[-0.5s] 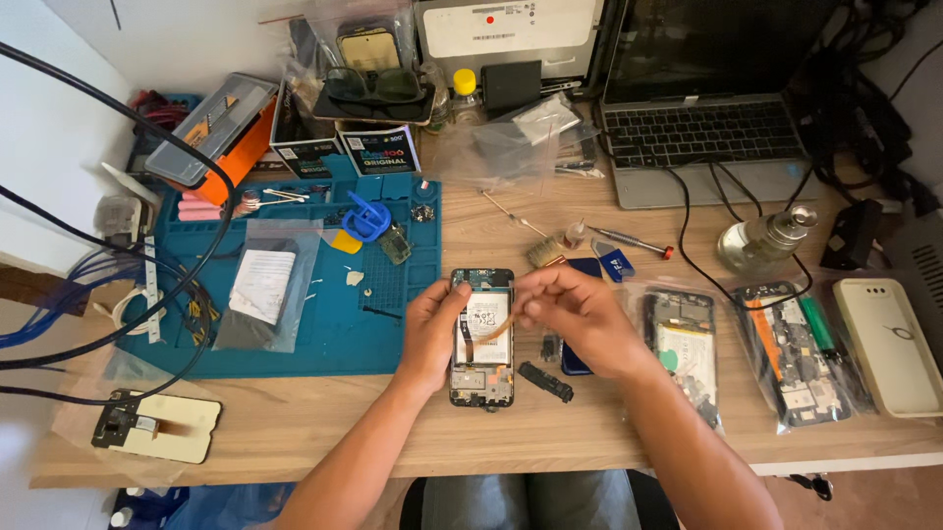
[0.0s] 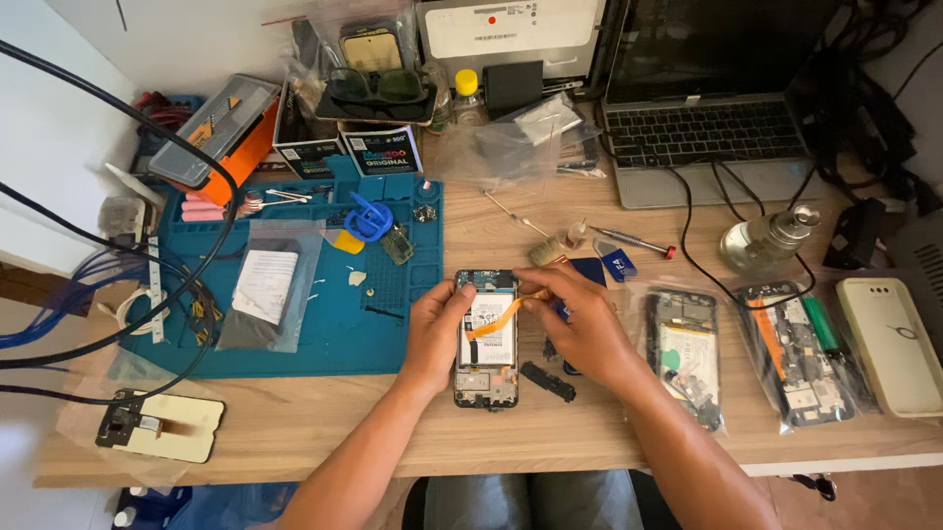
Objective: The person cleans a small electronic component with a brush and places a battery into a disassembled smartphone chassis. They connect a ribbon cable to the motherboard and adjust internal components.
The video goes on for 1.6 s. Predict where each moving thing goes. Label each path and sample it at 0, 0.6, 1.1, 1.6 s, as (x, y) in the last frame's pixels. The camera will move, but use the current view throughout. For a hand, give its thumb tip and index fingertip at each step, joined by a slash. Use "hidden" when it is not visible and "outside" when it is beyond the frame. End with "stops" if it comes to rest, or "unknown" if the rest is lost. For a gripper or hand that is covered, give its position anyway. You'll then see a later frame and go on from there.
disassembled smartphone chassis with white battery: (486, 339) (488, 341) (490, 340) (495, 310)
orange ribbon cable: (498, 322) (507, 318) (504, 325) (493, 290)
left hand: (478, 286)/(476, 312) (481, 286)/(481, 306) (480, 288)/(478, 308) (471, 280)/(476, 276)
right hand: (527, 301)/(515, 274) (528, 308)/(531, 263) (530, 308)/(530, 294) (526, 301)/(544, 302)

